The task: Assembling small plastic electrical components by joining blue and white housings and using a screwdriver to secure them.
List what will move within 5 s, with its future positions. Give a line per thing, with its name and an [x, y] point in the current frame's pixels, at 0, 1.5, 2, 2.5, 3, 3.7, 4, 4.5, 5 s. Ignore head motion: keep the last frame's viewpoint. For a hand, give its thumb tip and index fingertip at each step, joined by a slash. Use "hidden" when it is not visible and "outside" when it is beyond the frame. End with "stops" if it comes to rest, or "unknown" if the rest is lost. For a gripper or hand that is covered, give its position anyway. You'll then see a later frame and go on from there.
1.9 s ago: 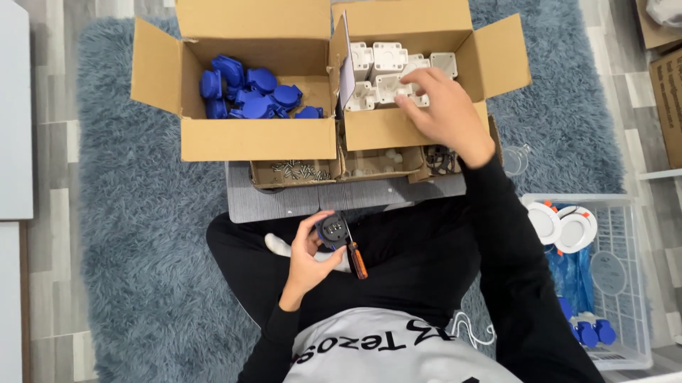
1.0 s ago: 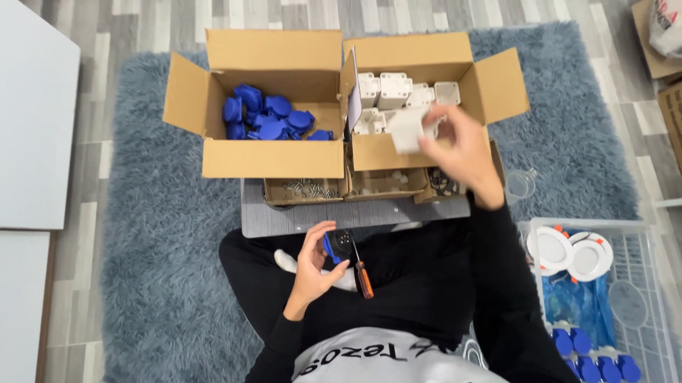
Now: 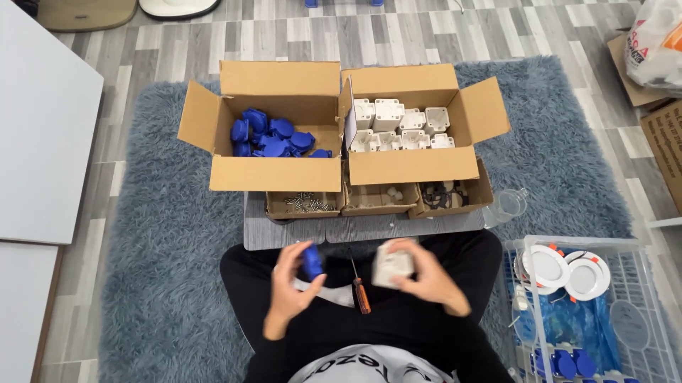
blue socket cover: [311, 262] [328, 271] [327, 266] [346, 269] [345, 273] [338, 277] [336, 278] stops
white plastic housing: [392, 266] [358, 277] [351, 270] [354, 270] [354, 270] [339, 266] [335, 266] stops
left hand: [323, 278]/[312, 243] [350, 289]/[327, 254] [337, 278]/[331, 246] [357, 285]/[349, 256] [358, 291]/[344, 262] [347, 280]/[338, 253] [351, 285]/[340, 255] [349, 286]/[339, 260] [350, 285]/[342, 264]
right hand: [396, 282]/[390, 254] [347, 312]/[349, 263] [342, 289]/[346, 251] [343, 289]/[348, 252] [345, 288]/[347, 254] [340, 284]/[341, 258] [340, 285]/[338, 260] [340, 290]/[336, 263] [339, 293]/[336, 265]

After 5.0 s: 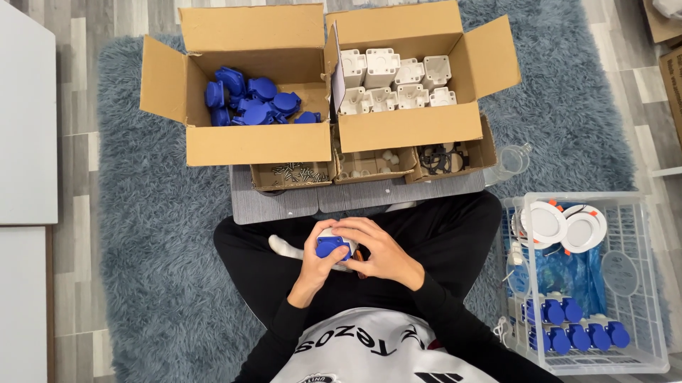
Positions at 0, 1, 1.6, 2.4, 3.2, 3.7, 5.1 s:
small translucent white plug: hidden hidden hidden hidden hidden [381, 208] [359, 244]
left hand: [351, 249]/[342, 227] [353, 250]/[343, 230] [349, 251]/[341, 233] [352, 252]/[344, 235] [349, 251]/[342, 236] [348, 246]/[343, 232] [360, 260]/[344, 236]
right hand: [338, 258]/[333, 231] [369, 165]/[370, 161] [358, 151]/[365, 156] [351, 144]/[366, 150] [362, 141]/[368, 152] [382, 212]/[371, 204] [360, 249]/[357, 245]

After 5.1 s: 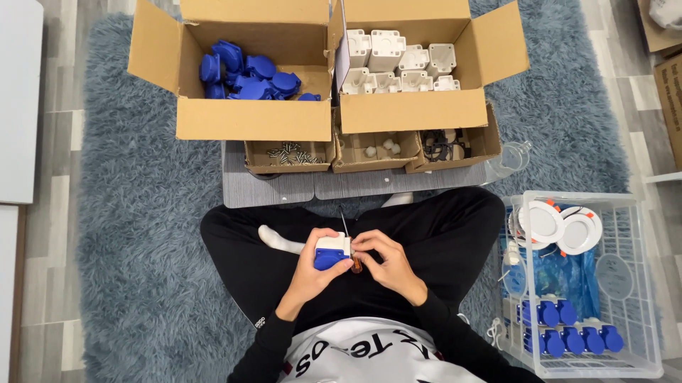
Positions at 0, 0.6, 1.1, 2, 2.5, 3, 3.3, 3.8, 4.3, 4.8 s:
blue socket cover: [329, 259] [344, 274] [338, 268] [363, 301] [320, 262] [339, 268] [330, 249] [337, 217] [349, 196] [349, 192]
white plastic housing: [334, 245] [343, 254] [340, 253] [361, 279] [325, 244] [340, 250] [333, 235] [339, 215] [349, 199] [348, 198]
orange-handled screwdriver: [353, 250] [353, 250] [353, 250] [353, 250] [353, 250] [353, 250] [353, 250] [353, 250] [353, 260] [351, 235]
small translucent white plug: [353, 249] [362, 252] [359, 256] [351, 250] [346, 247] [357, 251] [350, 237] [351, 204] [365, 192] [365, 190]
left hand: [354, 265]/[339, 239] [368, 275]/[349, 246] [361, 273]/[345, 248] [384, 306]/[365, 271] [342, 259]/[326, 239] [361, 270]/[342, 245] [350, 253]/[334, 231] [358, 230]/[332, 199] [361, 210]/[341, 178] [351, 210]/[327, 182]
right hand: [354, 254]/[351, 249] [361, 253]/[358, 249] [360, 260]/[360, 255] [394, 221]/[368, 253] [349, 258]/[344, 253] [357, 256]/[355, 251] [360, 249]/[352, 242] [358, 267]/[346, 271] [353, 267]/[338, 265] [347, 246]/[350, 235]

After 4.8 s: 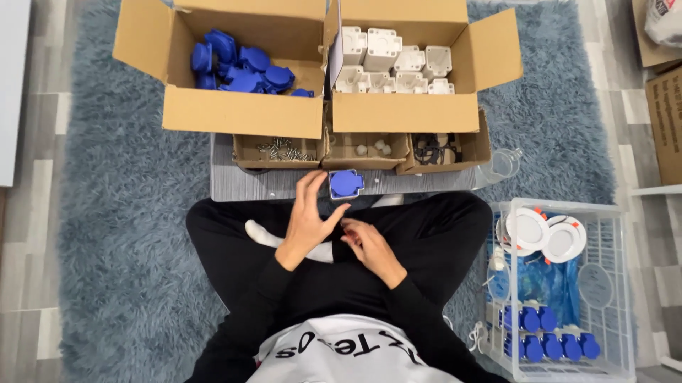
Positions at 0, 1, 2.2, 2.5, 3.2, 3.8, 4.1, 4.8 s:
orange-handled screwdriver: [344, 226] [327, 162] [370, 168] [379, 165] [385, 171] [385, 179] [383, 187] [397, 156]
small metal screw: hidden hidden [288, 155] [291, 147] [296, 155] [300, 165] [305, 179] [345, 174]
left hand: [348, 203]/[326, 172] [298, 223]/[293, 218] [290, 155]/[293, 143] [287, 149]/[293, 137] [299, 153]/[300, 149] [300, 163]/[304, 159] [308, 176]/[307, 175] [347, 197]/[332, 166]
right hand: [340, 239]/[344, 228] [354, 167]/[373, 157] [420, 164]/[430, 154] [428, 162]/[441, 153] [436, 166]/[448, 155] [434, 170]/[450, 157] [410, 180]/[440, 159] [419, 136]/[462, 110]

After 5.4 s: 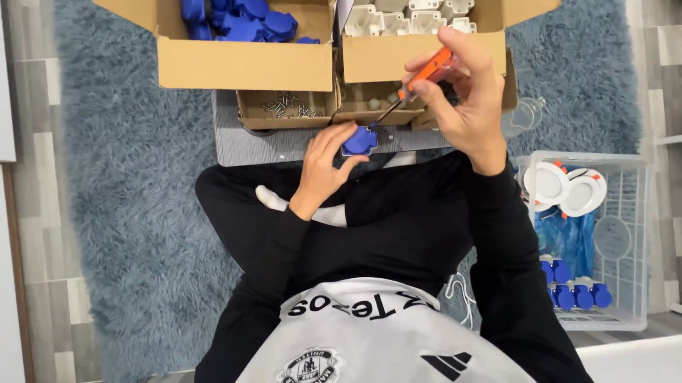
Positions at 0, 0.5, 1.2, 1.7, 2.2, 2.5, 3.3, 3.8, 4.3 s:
orange-handled screwdriver: [408, 90] [402, 86] [401, 95] [400, 88] [395, 90] [398, 84] [396, 93] [387, 100] [388, 96]
right hand: [412, 84]/[441, 35] [390, 85]/[413, 22] [419, 98]/[401, 39] [377, 66]/[411, 27] [389, 98]/[388, 36] [367, 72]/[402, 23] [365, 74]/[397, 33] [400, 111]/[380, 45] [355, 83]/[378, 40]

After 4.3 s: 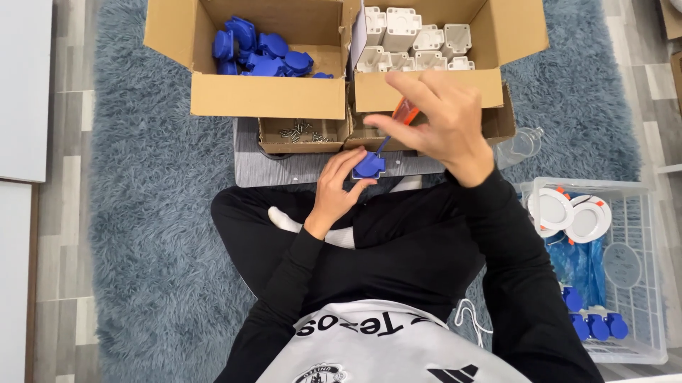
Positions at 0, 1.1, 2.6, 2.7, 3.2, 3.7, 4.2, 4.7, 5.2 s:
orange-handled screwdriver: [397, 121] [395, 128] [411, 113] [385, 123] [361, 126] [384, 123] [389, 125] [397, 125] [416, 141]
small metal screw: hidden hidden hidden hidden hidden [319, 124] [309, 124] [316, 124] [318, 140]
left hand: [376, 182]/[365, 153] [376, 181]/[364, 151] [377, 180]/[364, 152] [377, 177]/[366, 150] [378, 176]/[362, 146] [316, 139]/[308, 124] [310, 124]/[310, 118] [312, 120]/[313, 120] [310, 142]/[310, 136]
right hand: [368, 110]/[390, 75] [412, 134]/[380, 80] [435, 109]/[476, 76] [404, 123]/[433, 95] [365, 130]/[384, 110] [402, 127]/[429, 109] [419, 125]/[449, 109] [431, 126]/[456, 113] [460, 144]/[489, 130]

